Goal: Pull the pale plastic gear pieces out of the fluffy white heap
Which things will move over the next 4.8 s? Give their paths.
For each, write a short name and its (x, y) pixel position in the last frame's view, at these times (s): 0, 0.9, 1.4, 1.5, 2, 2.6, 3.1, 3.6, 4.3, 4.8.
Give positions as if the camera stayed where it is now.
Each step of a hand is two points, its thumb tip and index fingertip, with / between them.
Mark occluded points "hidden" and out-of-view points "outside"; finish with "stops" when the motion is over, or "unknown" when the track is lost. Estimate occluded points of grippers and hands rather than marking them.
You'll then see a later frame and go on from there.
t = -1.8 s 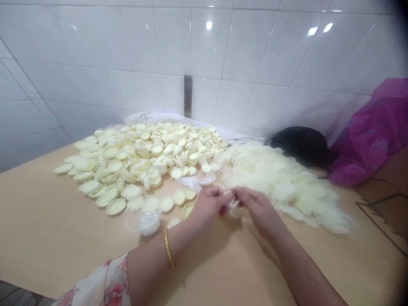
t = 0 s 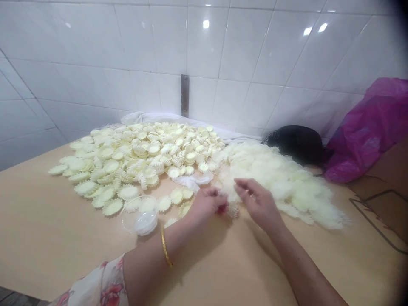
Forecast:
pale yellow gear-shaped stack: hidden (204, 206) (204, 206) (204, 206) (204, 206) (204, 206) (204, 206) (210, 204) (219, 202) (221, 203)
left hand: (230, 201)/(226, 200) (193, 244)/(196, 253) (174, 271)/(175, 281) (175, 270)/(176, 279) (176, 269)/(175, 278) (181, 265)/(181, 271) outside (232, 224)/(231, 234) (217, 199)/(214, 201) (223, 202)/(220, 193)
right hand: (239, 188)/(234, 185) (221, 192)/(219, 182) (236, 222)/(233, 215) (236, 224)/(234, 223) (246, 217)/(246, 227) (241, 224)/(244, 237) (235, 226)/(237, 236) (214, 208)/(209, 209) (221, 205)/(222, 206) (224, 201)/(223, 206)

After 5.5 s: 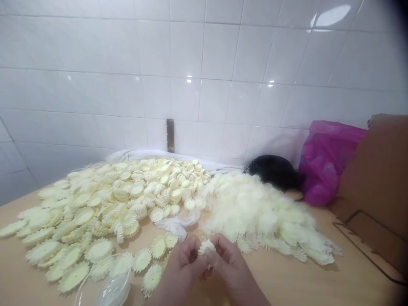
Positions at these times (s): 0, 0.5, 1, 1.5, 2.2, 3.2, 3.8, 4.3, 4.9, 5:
pale yellow gear-shaped stack: (207, 249) (206, 251) (208, 253) (211, 251) (210, 256) (209, 255) (209, 252) (212, 250) stops
left hand: (215, 251)/(204, 265) (213, 252)/(209, 265) (211, 249)/(208, 261) (211, 252)/(207, 262) (211, 249)/(210, 261) (208, 246)/(207, 260) (211, 251)/(206, 261) (138, 255)/(140, 255) (107, 275)/(105, 268) (107, 278)/(107, 269)
right hand: (208, 249)/(208, 258) (209, 243)/(212, 262) (211, 247)/(208, 256) (212, 249)/(210, 246) (213, 248)/(210, 248) (209, 252)/(209, 250) (214, 247)/(213, 255) (218, 244)/(219, 245) stops

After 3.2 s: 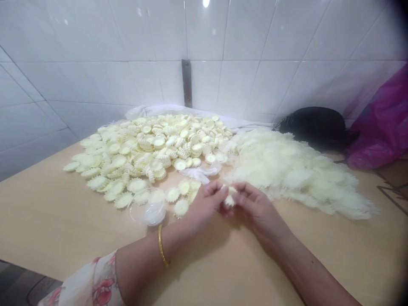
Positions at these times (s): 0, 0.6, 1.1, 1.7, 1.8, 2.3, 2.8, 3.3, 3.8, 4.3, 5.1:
left hand: (230, 188)/(229, 199) (233, 192)/(228, 199) (167, 185)/(169, 185) (144, 201)/(141, 196) (144, 202)/(143, 197) (207, 189)/(205, 196) (240, 191)/(234, 197) (235, 180)/(230, 195) (233, 181)/(233, 196) (237, 190)/(232, 193) (236, 191)/(231, 192)
right hand: (232, 192)/(231, 191) (237, 189)/(235, 195) (242, 186)/(242, 188) (244, 186)/(244, 188) (244, 186)/(244, 188) (244, 185)/(245, 187) (244, 184)/(241, 185) (235, 190)/(231, 191) (235, 191)/(237, 202) (232, 194)/(235, 197) (243, 191)/(242, 196)

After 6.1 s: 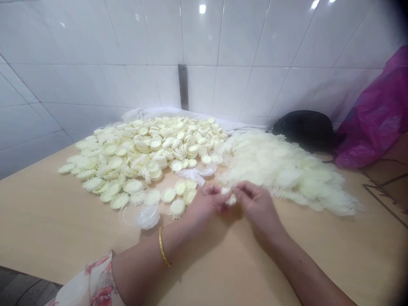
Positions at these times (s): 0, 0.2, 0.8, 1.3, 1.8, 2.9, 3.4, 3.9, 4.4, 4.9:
pale yellow gear-shaped stack: (229, 196) (224, 194) (226, 203) (226, 199) (218, 200) (221, 192) (228, 196) (222, 194) (229, 200) (220, 199)
left hand: (234, 195)/(222, 196) (235, 194)/(225, 196) (227, 207)/(228, 202) (233, 196)/(228, 199) (228, 186)/(223, 195) (229, 193)/(224, 193) (233, 196)/(232, 198) (231, 193)/(226, 194) (235, 199)/(228, 204) (230, 190)/(227, 196)
right hand: (233, 189)/(232, 196) (231, 192)/(229, 196) (242, 181)/(248, 190) (250, 179)/(249, 173) (224, 196)/(226, 201) (232, 190)/(231, 188) (238, 183)/(240, 193) (225, 194)/(223, 189) (257, 174)/(257, 183) (232, 188)/(232, 191)

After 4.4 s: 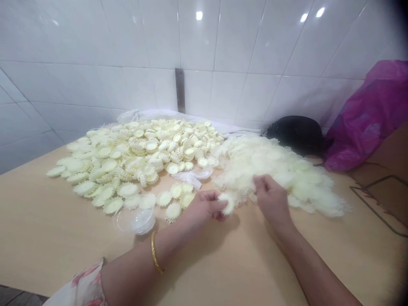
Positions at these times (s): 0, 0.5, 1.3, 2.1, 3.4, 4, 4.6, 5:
pale yellow gear-shaped stack: (226, 203) (217, 202) (224, 198) (225, 201) (219, 204) (223, 201) stops
left hand: (232, 203)/(225, 207) (227, 194)/(224, 199) (225, 199)/(223, 197) (227, 202)/(217, 201) (227, 194)/(223, 200) (225, 197)/(227, 199) (228, 194)/(226, 199) (229, 195)/(228, 199)
right hand: (252, 178)/(253, 186) (229, 192)/(229, 194) (232, 188)/(233, 198) (230, 191)/(234, 199) (226, 195)/(224, 200) (228, 196)/(226, 200) (230, 193)/(230, 200) (227, 196)/(230, 202)

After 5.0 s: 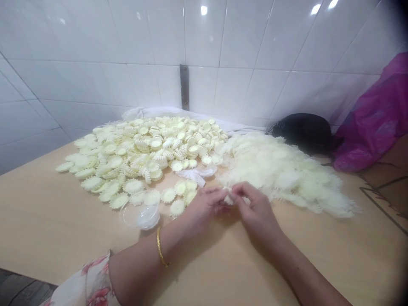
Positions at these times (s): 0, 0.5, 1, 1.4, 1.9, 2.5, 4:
left hand: (234, 193)/(232, 197) (235, 198)/(231, 198) (232, 204)/(230, 200) (231, 206)/(227, 201) (230, 202)/(226, 200) (233, 200)/(221, 200) (232, 191)/(230, 198)
right hand: (232, 193)/(234, 200) (235, 187)/(239, 198) (235, 186)/(237, 196) (232, 189)/(235, 199) (232, 189)/(235, 200) (232, 192)/(231, 199) (242, 184)/(237, 191)

